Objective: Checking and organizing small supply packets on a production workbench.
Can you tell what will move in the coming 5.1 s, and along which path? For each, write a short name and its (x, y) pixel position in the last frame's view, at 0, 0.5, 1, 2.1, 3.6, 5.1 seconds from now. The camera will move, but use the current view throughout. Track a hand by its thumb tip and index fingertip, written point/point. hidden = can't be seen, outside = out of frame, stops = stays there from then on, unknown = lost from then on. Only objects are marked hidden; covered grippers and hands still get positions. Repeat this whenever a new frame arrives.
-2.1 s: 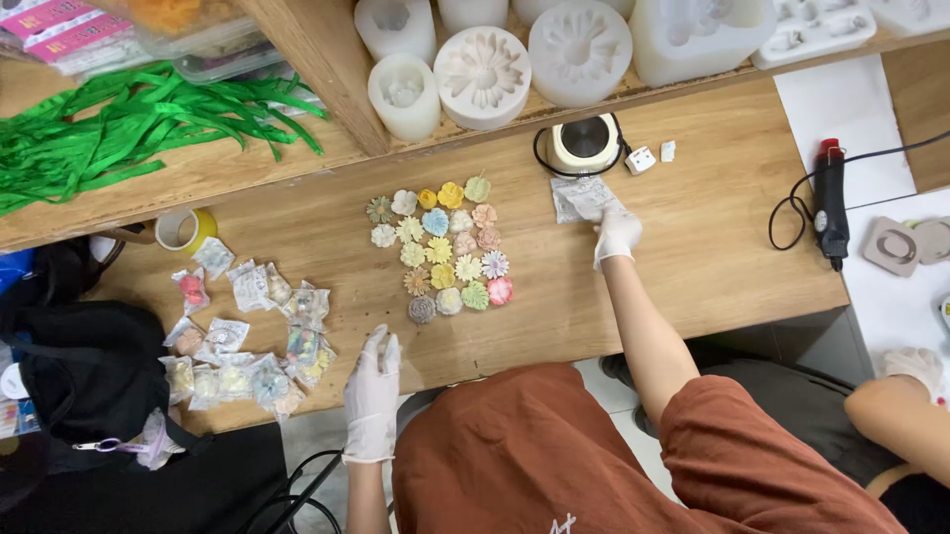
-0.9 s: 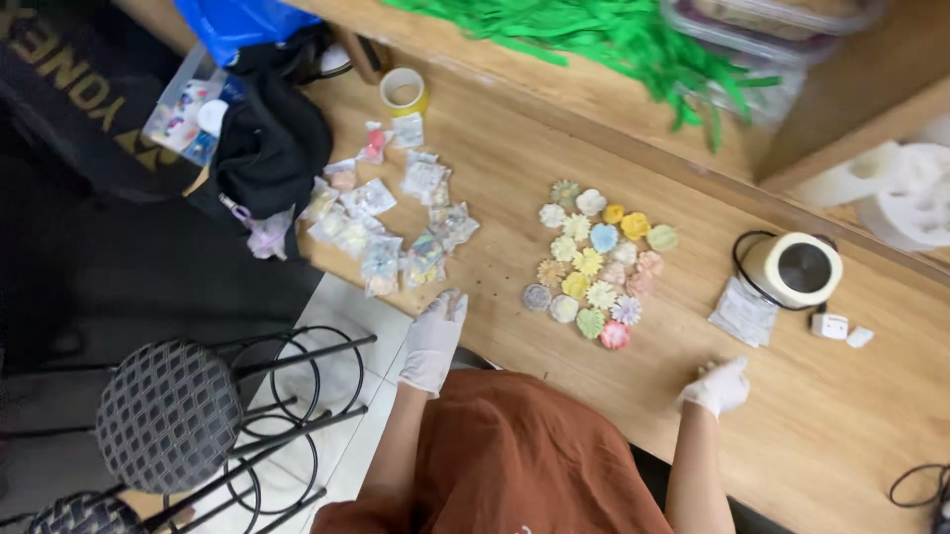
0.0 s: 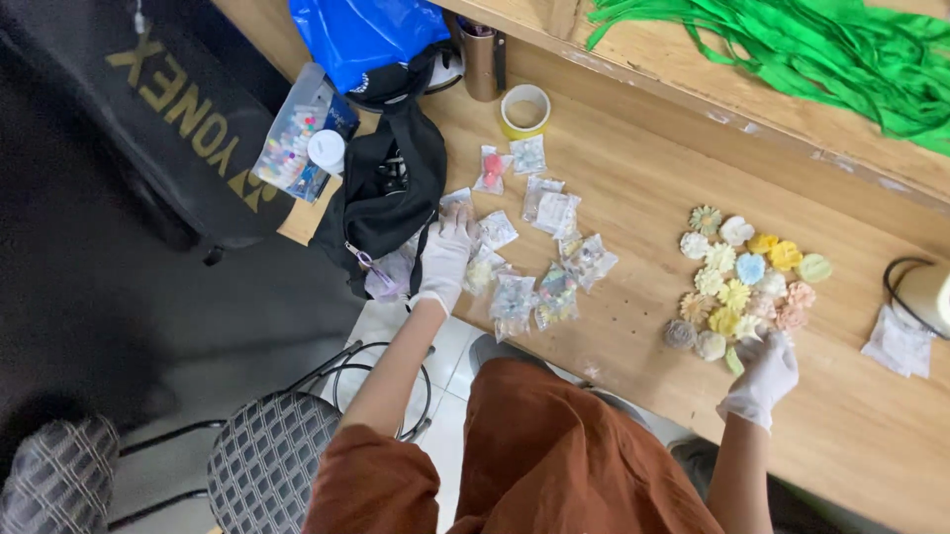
clear printed plastic packet: (456, 200) (464, 197) (471, 194) (532, 221) (716, 307) (765, 294)
peach wax flower: hidden hidden hidden (537, 227) hidden (723, 282)
left hand: (465, 234)/(465, 215) (459, 195)/(452, 161) (475, 204)/(465, 182) (511, 212)/(511, 208) (687, 318)/(689, 299) (733, 287)/(743, 267)
right hand: (776, 332)/(763, 330) (776, 374)/(761, 370) (803, 414)/(786, 406) (627, 270)/(619, 255) (722, 330)/(788, 318) (829, 344)/(780, 297)

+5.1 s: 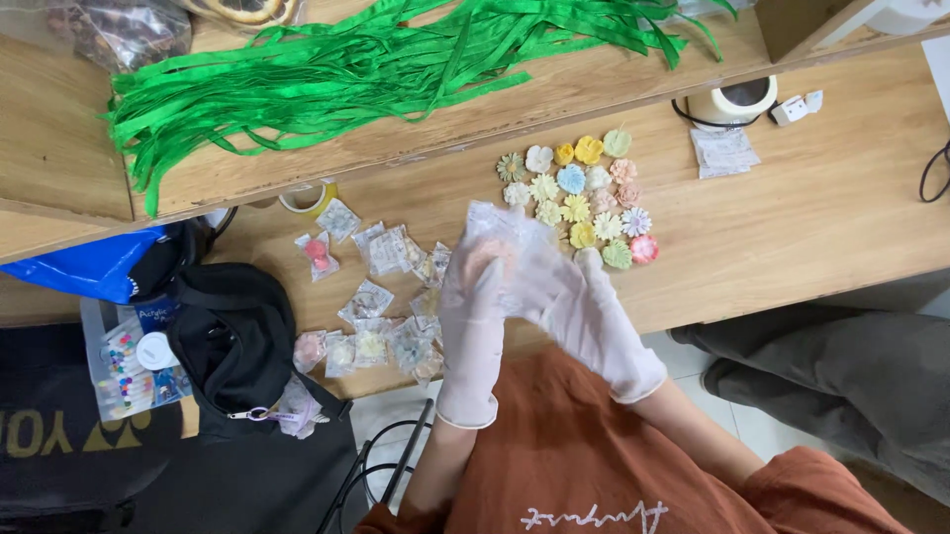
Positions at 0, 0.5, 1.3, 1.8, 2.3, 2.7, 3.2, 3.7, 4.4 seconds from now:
clear printed plastic packet: (508, 260) (506, 282) (404, 288) (404, 290) (412, 283) (413, 280) (415, 281) (466, 280) (496, 246)
peach wax flower: (487, 263) (497, 278) (529, 269) (510, 233) (513, 233) (516, 214) stops
left hand: (490, 266)/(493, 239) (482, 277)/(480, 235) (375, 295)/(372, 256) (381, 299)/(386, 270) (388, 291)/(395, 268) (391, 290)/(396, 267) (391, 288)/(397, 266) (433, 262)/(443, 266) (475, 205)/(474, 219)
right hand: (581, 259)/(542, 235) (551, 282)/(515, 274) (530, 250)/(508, 254) (492, 246)/(512, 227) (503, 273)/(486, 277) (499, 232)/(493, 219) (499, 224)/(493, 213) (522, 223)/(496, 243) (515, 222)/(529, 241)

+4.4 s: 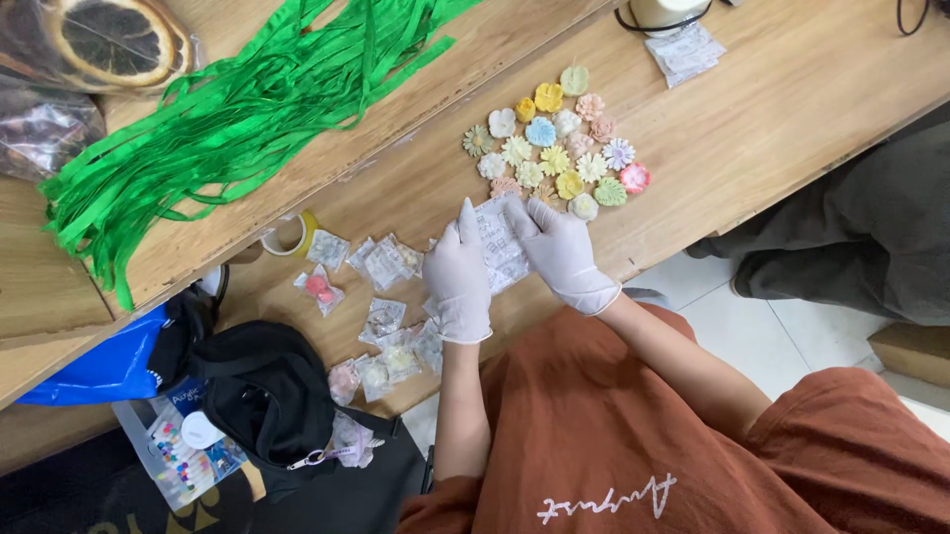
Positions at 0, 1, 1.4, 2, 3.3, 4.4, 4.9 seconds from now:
clear printed plastic packet: (499, 242) (547, 220) (617, 192) (727, 117) (698, 70) (694, 79) (694, 79)
left hand: (466, 209)/(469, 221) (517, 203)/(520, 199) (591, 174)/(583, 175) (712, 121)/(677, 118) (656, 206)/(632, 209) (479, 354)/(470, 358) (358, 376)/(348, 359)
right hand: (510, 213)/(530, 227) (578, 208)/(570, 212) (649, 155)/(646, 175) (754, 85)/(744, 72) (697, 93)/(686, 68) (723, 113)/(712, 93) (542, 244)/(532, 223)

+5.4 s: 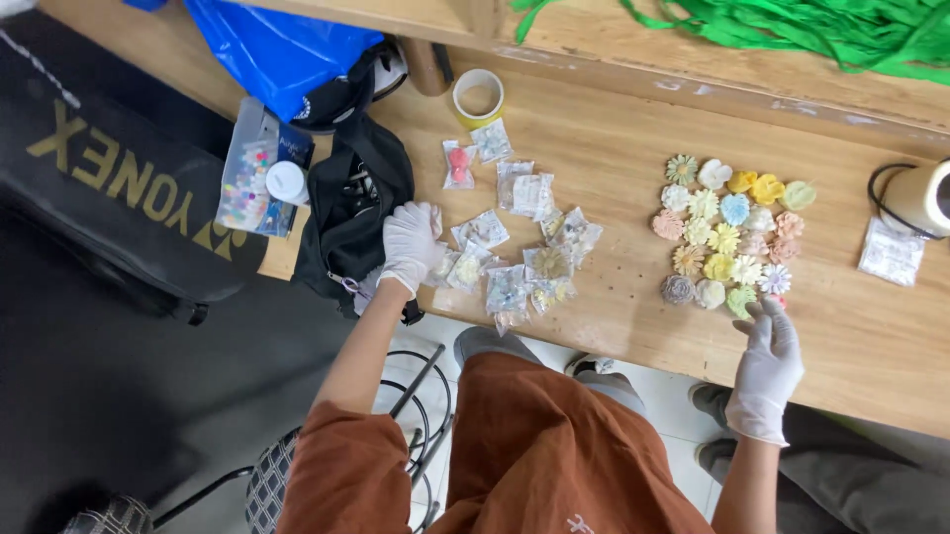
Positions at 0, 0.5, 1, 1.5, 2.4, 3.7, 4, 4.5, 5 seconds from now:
clear printed plastic packet: (432, 221) (623, 277) (731, 337) (722, 287) (737, 282) (712, 283) (692, 294) (680, 276) (651, 261)
pink wax daisy: hidden hidden hidden hidden (743, 280) (702, 282) (684, 280) (680, 276) (640, 281)
left hand: (442, 232)/(430, 222) (602, 248)/(632, 247) (672, 276)/(722, 317) (705, 299)/(703, 286) (668, 269)/(711, 292) (746, 301)/(738, 232) (700, 275)/(711, 230) (672, 256)/(667, 211) (642, 247)/(639, 204)
right hand: (760, 316)/(762, 297) (710, 298)/(724, 260) (750, 330)/(761, 334) (775, 287)/(781, 292) (752, 327)/(746, 293) (699, 296)/(653, 261) (705, 298)/(663, 263) (700, 286)/(660, 263) (667, 288)/(634, 268)

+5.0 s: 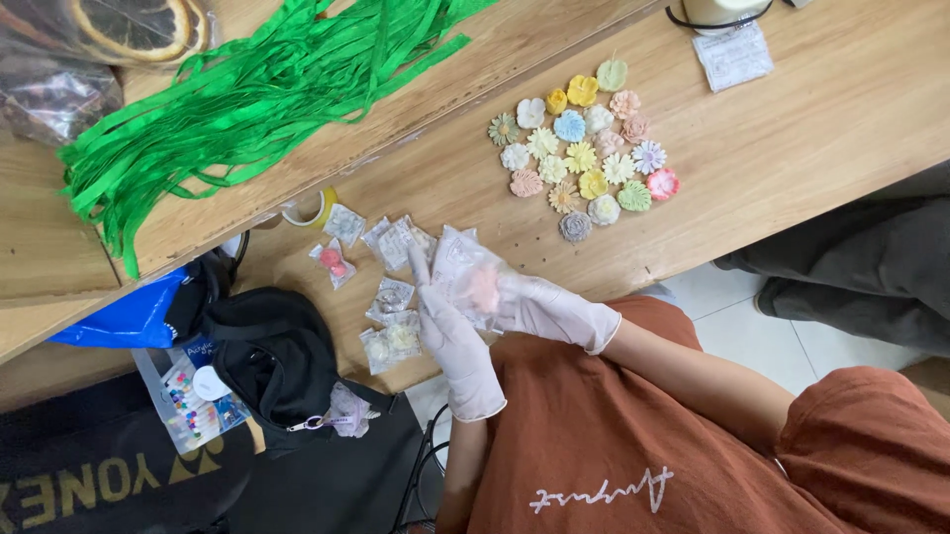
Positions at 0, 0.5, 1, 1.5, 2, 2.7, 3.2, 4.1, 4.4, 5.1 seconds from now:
clear printed plastic packet: (466, 276) (404, 281) (405, 284) (491, 294) (500, 246) (536, 264) (612, 246) (715, 88) (729, 79) (745, 68)
pink wax daisy: (484, 288) (538, 220) stops
left hand: (422, 290)/(410, 249) (356, 305)/(346, 265) (369, 300)/(360, 265) (439, 269)/(463, 249) (440, 255)/(438, 233) (513, 258)/(519, 251) (576, 218)/(579, 209) (636, 262)/(620, 261) (625, 299)/(608, 300) (631, 280)/(614, 280)
right hand: (507, 278)/(480, 275) (547, 235)/(534, 227) (545, 224)/(534, 225) (515, 233)/(503, 245) (522, 207)/(528, 218) (573, 241)/(565, 242) (633, 198)/(629, 213) (752, 70)/(753, 83) (766, 54)/(770, 62) (721, 98)/(721, 70)

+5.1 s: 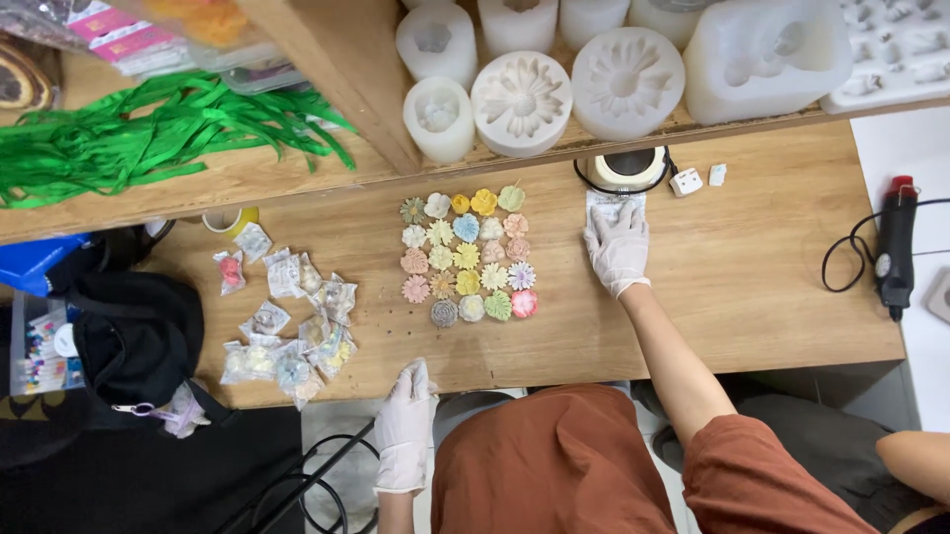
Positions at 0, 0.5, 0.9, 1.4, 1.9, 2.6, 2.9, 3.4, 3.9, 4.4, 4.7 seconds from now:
printed plastic packet with pale flower: (236, 362) (236, 362) (236, 362) (236, 362) (216, 369) (235, 368) (257, 377) (257, 403) (300, 328) (293, 320) (269, 324)
left hand: (423, 373)/(421, 366) (430, 361)/(428, 360) (373, 370)/(375, 375) (259, 381)/(250, 379) (248, 368)/(233, 358) (267, 343)/(299, 338) (290, 331)/(344, 339) (286, 346)/(353, 332) (280, 335)/(341, 319) (333, 299)/(345, 297) (318, 303)/(332, 299)
right hand: (584, 230)/(594, 205) (570, 231)/(586, 194) (563, 233)/(577, 210) (400, 303)/(398, 279) (393, 302)/(389, 285) (283, 353)/(277, 319) (277, 382)/(254, 323) (291, 406)/(271, 376) (341, 293)/(351, 301) (331, 293)/(322, 290) (305, 316)/(292, 302)

